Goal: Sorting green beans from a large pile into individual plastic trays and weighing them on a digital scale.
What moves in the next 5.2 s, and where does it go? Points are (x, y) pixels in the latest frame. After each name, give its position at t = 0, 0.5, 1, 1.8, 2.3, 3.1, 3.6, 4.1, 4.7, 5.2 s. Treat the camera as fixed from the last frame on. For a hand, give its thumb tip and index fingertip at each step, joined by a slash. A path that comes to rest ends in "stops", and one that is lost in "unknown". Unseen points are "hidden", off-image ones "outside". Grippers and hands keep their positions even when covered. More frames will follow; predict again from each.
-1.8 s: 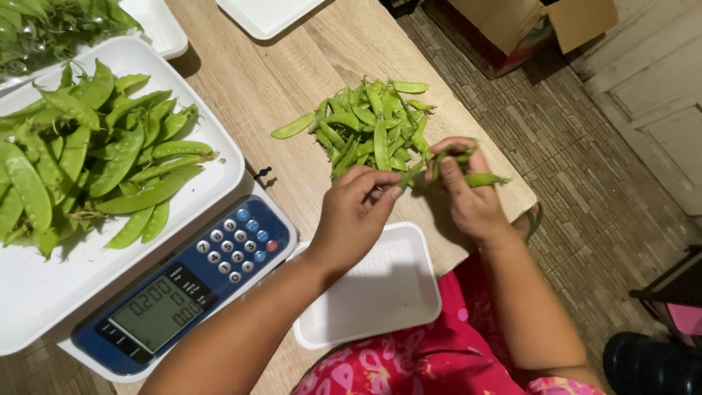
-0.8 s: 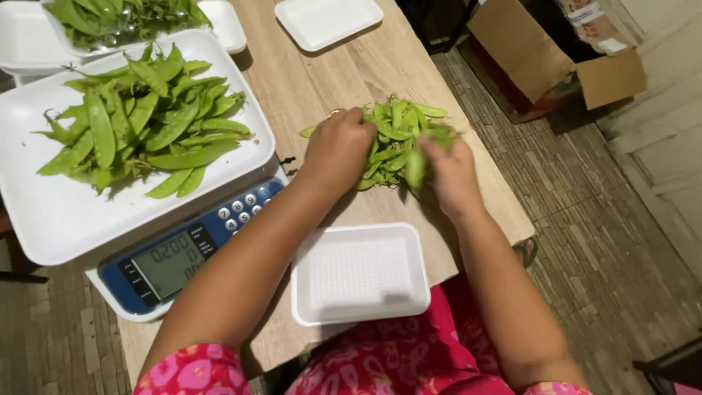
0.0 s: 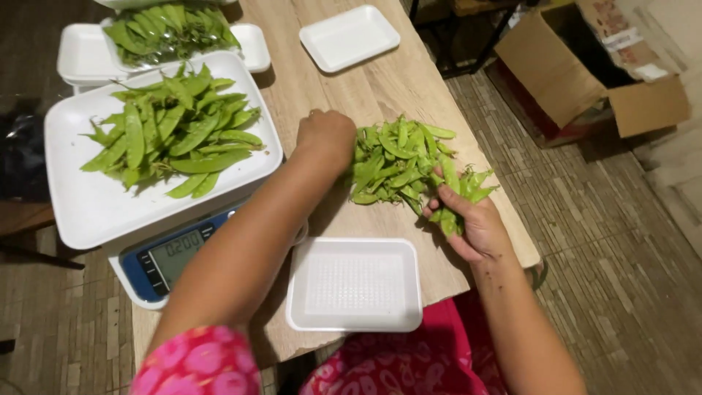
bunch of green pea pods: (461, 195) (473, 186) (465, 187) (440, 133) (436, 117) (446, 127) (485, 138) (430, 162) (447, 171) (375, 268)
small bunch of green pea pods: hidden hidden hidden hidden hidden hidden (380, 158) (369, 152) (343, 265) (337, 284)
left hand: (340, 142)/(339, 136) (357, 141)/(345, 134) (366, 148)/(356, 134) (356, 156)/(376, 138) (365, 132)/(366, 127) (371, 164)/(362, 161) (402, 170)/(388, 159) (383, 155)/(375, 153) (354, 275)/(352, 259) (334, 306)/(329, 241)
right hand: (438, 191)/(437, 169) (449, 179)/(456, 175) (428, 192)/(437, 179) (406, 145)/(423, 138) (417, 141)/(425, 128) (417, 139)/(422, 126) (441, 132)/(448, 127) (401, 180)/(425, 165) (415, 177)/(441, 158) (371, 286)/(375, 254)

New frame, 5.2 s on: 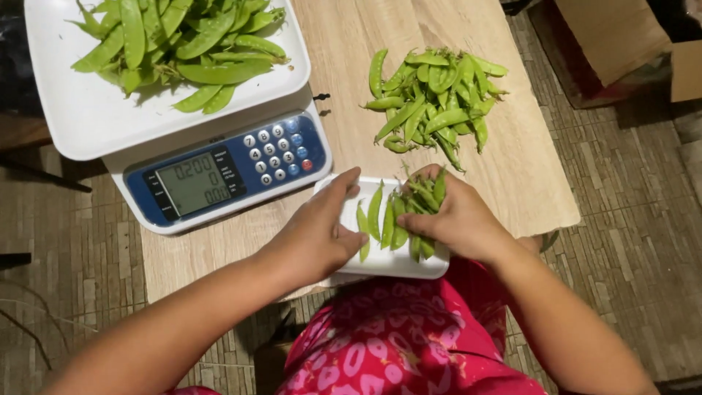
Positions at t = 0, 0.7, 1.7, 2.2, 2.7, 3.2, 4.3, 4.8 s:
small bunch of green pea pods: (367, 223) (387, 227) (387, 227) (387, 227) hidden hidden hidden hidden
green pea pod: (450, 154) (450, 154) (450, 154) (459, 151) (383, 200) (384, 212) stops
left hand: (359, 246)/(356, 177) (432, 257)/(407, 178) (405, 149)/(405, 145) (395, 195)/(390, 184) (373, 213)/(369, 192) (370, 108)/(371, 104) (364, 117)/(367, 122) (376, 117)/(370, 121)
right hand: (397, 230)/(403, 196) (438, 247)/(471, 161) (465, 195)/(466, 183) (478, 173)/(480, 164) (383, 209)/(381, 178) (395, 130)/(396, 128) (410, 140)/(402, 128) (430, 163)/(422, 142)

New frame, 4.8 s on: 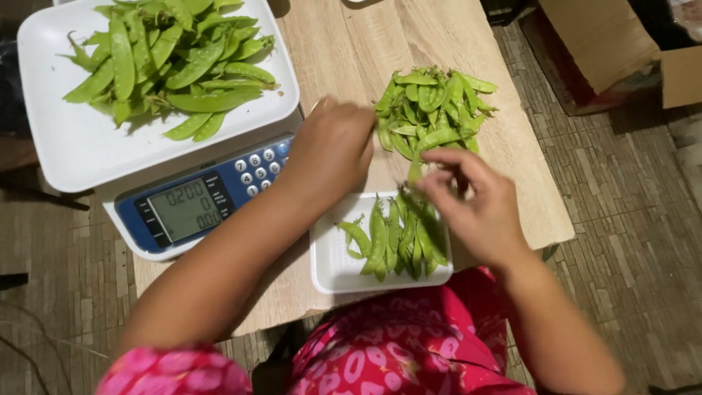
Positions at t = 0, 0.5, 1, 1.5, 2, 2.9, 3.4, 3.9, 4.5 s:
green pea pod: hidden hidden hidden hidden (425, 138) (416, 230) (397, 224) hidden hidden
green pea pod: hidden hidden hidden hidden (412, 155) (412, 155) (412, 155) (474, 184) (404, 231)
left hand: (368, 137)/(362, 141) (366, 222)/(365, 225) (381, 133)/(389, 132) (373, 180)/(371, 172) (332, 245)/(336, 237) (364, 220)/(372, 209) (345, 232)/(350, 218) (405, 134)/(404, 131) (343, 225)/(334, 224)
right hand: (422, 183)/(413, 162) (438, 153)/(436, 141) (464, 150)/(460, 138) (373, 238)/(378, 228) (446, 161)/(445, 152) (442, 213)/(430, 209) (423, 174)/(432, 161) (473, 199)/(479, 185) (390, 233)/(395, 198)

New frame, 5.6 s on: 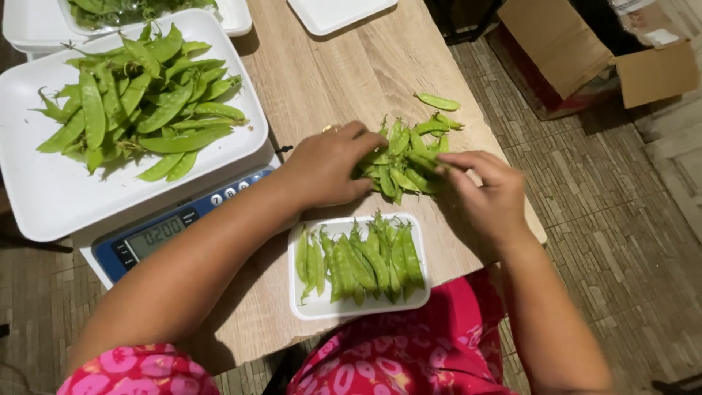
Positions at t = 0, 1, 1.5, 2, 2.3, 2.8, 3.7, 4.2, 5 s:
left hand: (372, 191)/(384, 145) (328, 251)/(332, 211) (343, 199)/(346, 183) (356, 156)/(355, 154) (341, 179)/(340, 166) (311, 279)/(319, 265) (331, 163)/(330, 162) (334, 163)/(336, 161) (316, 273)/(303, 273)
right hand: (444, 170)/(438, 160) (372, 254)/(364, 241) (413, 179)/(415, 164) (399, 184)/(404, 160) (379, 184)/(381, 174) (371, 230)/(377, 221) (377, 148)/(393, 154) (379, 140)/(392, 143) (379, 206)/(379, 173)

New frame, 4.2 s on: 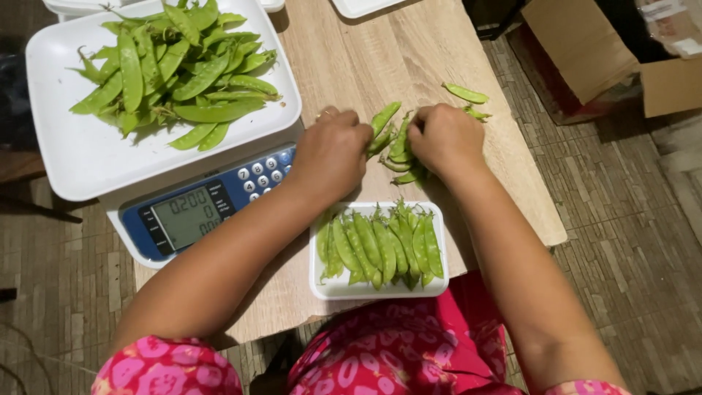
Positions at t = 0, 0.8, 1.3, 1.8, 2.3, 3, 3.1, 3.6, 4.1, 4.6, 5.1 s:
green pea pod: (385, 116) (385, 116) (388, 101) (400, 85) (401, 166) (402, 244) (400, 247) hidden hidden hidden hidden
left hand: (361, 148)/(363, 146) (339, 256)/(325, 255) (391, 124)/(375, 117) (398, 110)/(384, 108) (393, 189)/(389, 177) (413, 224)/(415, 207) (410, 219)/(411, 201) (417, 119)/(409, 115) (408, 111)/(408, 105) (347, 234)/(356, 209) (386, 165)/(389, 163)
right hand: (406, 129)/(418, 134) (409, 194)/(410, 160) (398, 162)/(399, 154) (387, 179)/(376, 171) (425, 233)/(416, 221) (445, 279)/(440, 263) (409, 288)/(425, 259) (417, 157)/(423, 133) (434, 149)/(435, 146) (379, 271)/(377, 262) (417, 153)/(415, 151)

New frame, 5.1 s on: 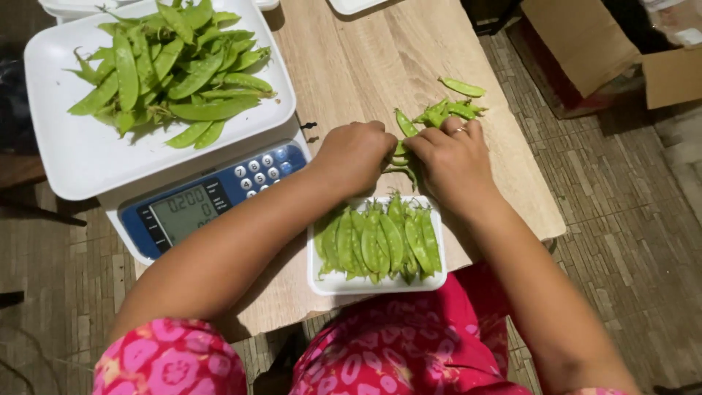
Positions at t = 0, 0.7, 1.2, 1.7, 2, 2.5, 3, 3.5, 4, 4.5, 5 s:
green pea pod: hidden (424, 163) (424, 163) (424, 165) (444, 194) (413, 239) (412, 236) hidden hidden hidden hidden
green pea pod: hidden (409, 144) (409, 144) (409, 144) (409, 144) (409, 144) (405, 143) (404, 146) (367, 165) (372, 229) hidden
green pea pod: hidden hidden hidden hidden hidden (441, 130) (425, 125) (410, 121) (454, 148) (405, 230) (408, 234)
left hand: (381, 162)/(384, 160) (353, 230)/(357, 229) (364, 209)/(360, 213) (401, 176)/(404, 169) (405, 161)/(406, 159) (359, 240)/(357, 216) (393, 144)/(390, 134) (398, 146)/(390, 139) (355, 152)/(367, 136) (384, 222)/(391, 186) (375, 233)/(378, 226)
right hand: (412, 149)/(409, 147) (431, 227)/(427, 219) (418, 236)/(408, 232) (428, 186)/(428, 169) (454, 187)/(463, 170) (410, 234)/(419, 217) (416, 139)/(419, 124) (420, 126)/(419, 123) (464, 162)/(467, 154) (415, 235)/(414, 216) (415, 174)/(410, 169)

